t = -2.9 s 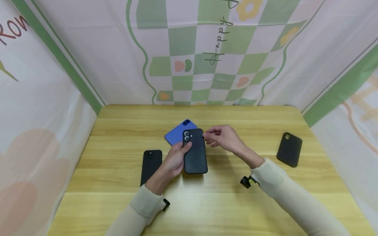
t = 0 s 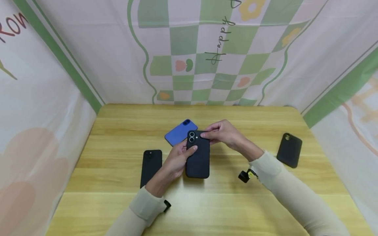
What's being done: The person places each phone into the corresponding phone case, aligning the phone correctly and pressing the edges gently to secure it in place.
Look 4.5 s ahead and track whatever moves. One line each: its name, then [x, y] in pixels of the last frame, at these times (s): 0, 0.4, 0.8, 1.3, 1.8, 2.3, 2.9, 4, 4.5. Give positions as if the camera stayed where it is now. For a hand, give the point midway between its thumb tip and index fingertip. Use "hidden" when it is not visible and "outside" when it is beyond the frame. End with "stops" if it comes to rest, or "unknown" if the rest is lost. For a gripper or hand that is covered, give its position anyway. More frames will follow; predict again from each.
phone with silver lenses in black case: [198, 154] [194, 149] [192, 145] [191, 142] [195, 147] [199, 159] [197, 146] [199, 148] [208, 160]
left hand: [206, 143] [202, 139] [198, 135] [196, 132] [198, 139] [200, 141] [193, 131] [193, 135] [212, 154]
right hand: [210, 135] [210, 136] [207, 142] [205, 151] [211, 156] [221, 163] [219, 149] [226, 145] [228, 147]

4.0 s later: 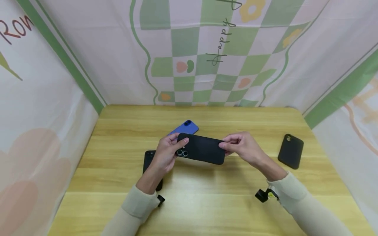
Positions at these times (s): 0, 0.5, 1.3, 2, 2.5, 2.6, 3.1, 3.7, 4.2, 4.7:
phone with silver lenses in black case: [200, 149] [208, 160] [205, 146] [206, 146] [206, 148] [206, 148] [206, 146] [204, 142] [201, 156] [203, 161]
left hand: [194, 136] [212, 155] [207, 142] [208, 144] [207, 143] [207, 144] [206, 142] [201, 140] [200, 151] [202, 154]
right hand: [227, 145] [229, 148] [229, 140] [231, 145] [232, 148] [231, 147] [230, 145] [231, 148] [222, 153] [216, 159]

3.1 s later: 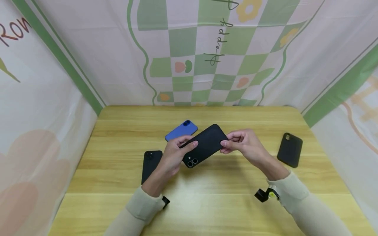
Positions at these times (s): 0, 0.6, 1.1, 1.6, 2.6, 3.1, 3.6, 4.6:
phone with silver lenses in black case: [204, 146] [203, 141] [200, 155] [202, 161] [195, 161] [193, 167] [193, 170] [193, 170]
left hand: [205, 141] [199, 140] [199, 151] [201, 154] [198, 160] [196, 166] [194, 167] [193, 166]
right hand: [229, 144] [230, 147] [221, 152] [215, 159] [211, 165] [210, 169] stops

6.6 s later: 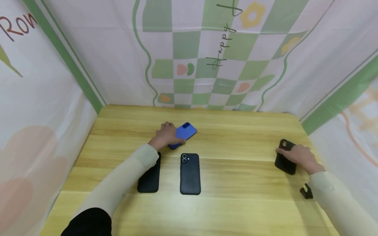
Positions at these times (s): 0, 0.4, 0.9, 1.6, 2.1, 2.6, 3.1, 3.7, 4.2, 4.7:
blue phone: [181, 135] [182, 135] [183, 134] [181, 133] [181, 125] [183, 131] [187, 136] [189, 139] [189, 142] [193, 143]
black phone case: [286, 157] [284, 156] [284, 152] [282, 154] [282, 154] [270, 150] [246, 140] [224, 138] [207, 138] [197, 138]
left hand: [186, 133] [190, 138] [190, 135] [189, 129] [190, 121] [191, 126] [195, 130] [197, 132] [196, 129] [198, 128]
right hand: [295, 152] [288, 156] [292, 149] [290, 149] [289, 151] [278, 147] [251, 135] [231, 132] [213, 133] [203, 133]

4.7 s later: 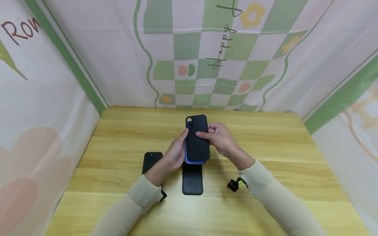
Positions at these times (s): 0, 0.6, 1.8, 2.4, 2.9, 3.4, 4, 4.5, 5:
blue phone: [195, 144] [195, 143] [197, 146] [199, 148] [199, 148] [198, 147] [198, 149] [198, 152] [196, 146]
black phone case: [198, 138] [196, 140] [197, 146] [199, 148] [199, 148] [198, 147] [198, 149] [198, 152] [196, 146]
left hand: [199, 129] [202, 133] [204, 138] [208, 141] [208, 142] [207, 140] [207, 142] [206, 147] [204, 141]
right hand: [205, 133] [204, 135] [210, 126] [207, 128] [209, 129] [211, 130] [212, 131] stops

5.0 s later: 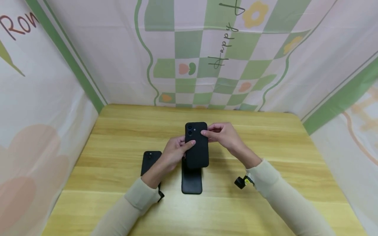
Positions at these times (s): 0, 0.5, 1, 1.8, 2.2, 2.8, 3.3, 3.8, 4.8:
blue phone: [197, 145] [194, 140] [193, 138] [195, 141] [192, 143] [188, 136] [190, 137] [192, 137] [191, 132]
black phone case: [197, 145] [194, 140] [193, 138] [195, 141] [192, 143] [188, 136] [190, 137] [192, 137] [191, 132]
left hand: [204, 141] [202, 136] [200, 133] [202, 136] [199, 133] [193, 127] [194, 126] [195, 129] [191, 124]
right hand: [211, 133] [209, 138] [207, 143] [210, 148] [211, 149] [211, 145] [212, 146] [216, 140] [211, 144]

